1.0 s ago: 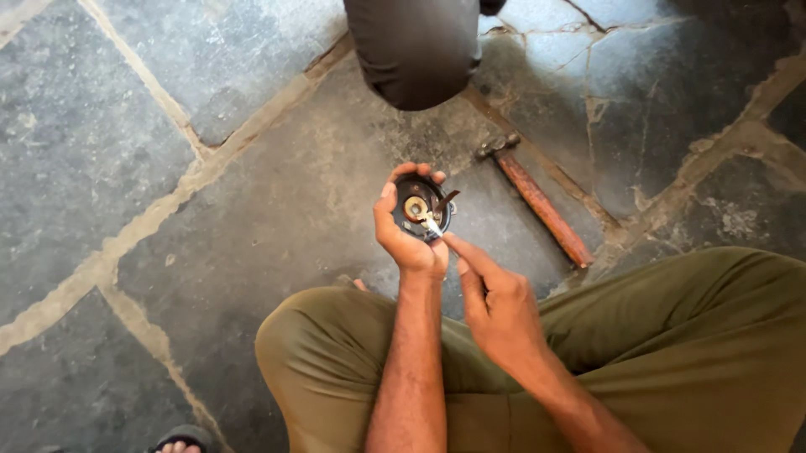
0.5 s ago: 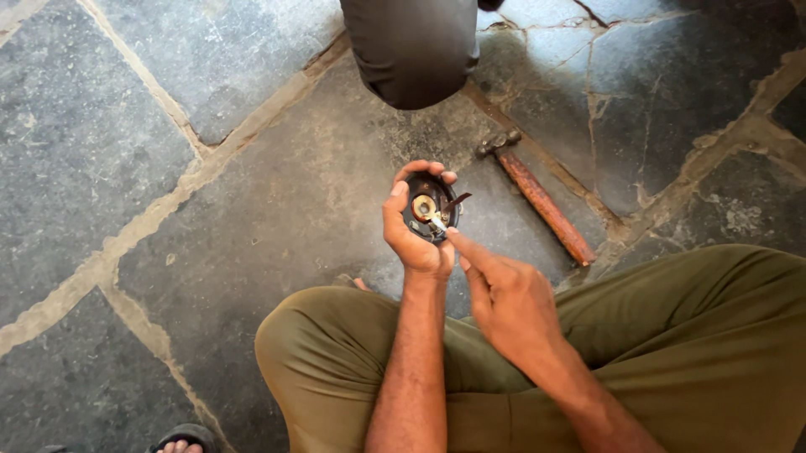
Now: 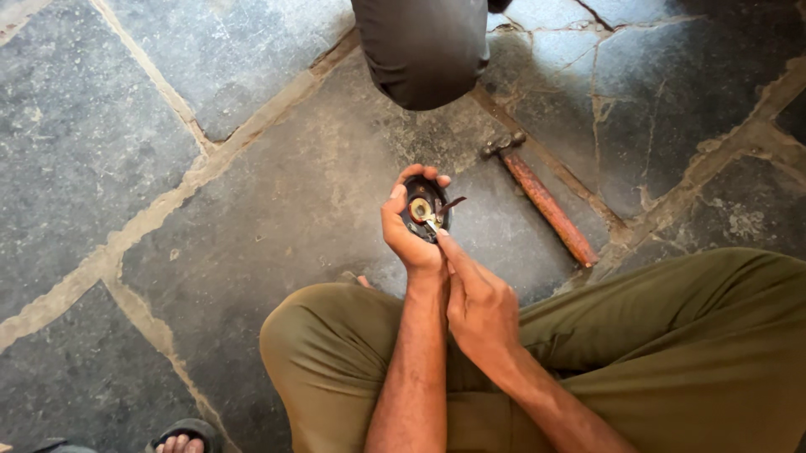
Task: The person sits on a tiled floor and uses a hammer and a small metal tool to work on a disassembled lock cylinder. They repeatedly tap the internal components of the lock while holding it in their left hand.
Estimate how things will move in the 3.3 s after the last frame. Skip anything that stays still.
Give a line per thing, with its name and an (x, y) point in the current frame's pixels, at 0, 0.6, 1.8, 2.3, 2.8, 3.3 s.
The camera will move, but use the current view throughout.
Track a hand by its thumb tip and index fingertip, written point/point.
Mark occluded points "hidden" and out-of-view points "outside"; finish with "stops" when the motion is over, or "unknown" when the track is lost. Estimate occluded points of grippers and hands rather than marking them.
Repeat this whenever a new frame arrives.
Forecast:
round black metal housing with brass internals: (424, 209) (440, 184) (466, 221) (465, 222) (453, 222) (437, 224)
small flat metal tool: (440, 234) (535, 211) (490, 251) (493, 250) (522, 240) (547, 232)
left hand: (397, 193)/(419, 170) (395, 176)/(428, 157) (446, 198)/(489, 180) (443, 198)/(478, 184) (415, 203)/(448, 178) (383, 212)/(428, 168)
right hand: (457, 272)/(443, 233) (533, 238)/(536, 202) (509, 275)/(495, 246) (513, 280)/(500, 249) (509, 271)/(507, 240) (546, 264)/(554, 236)

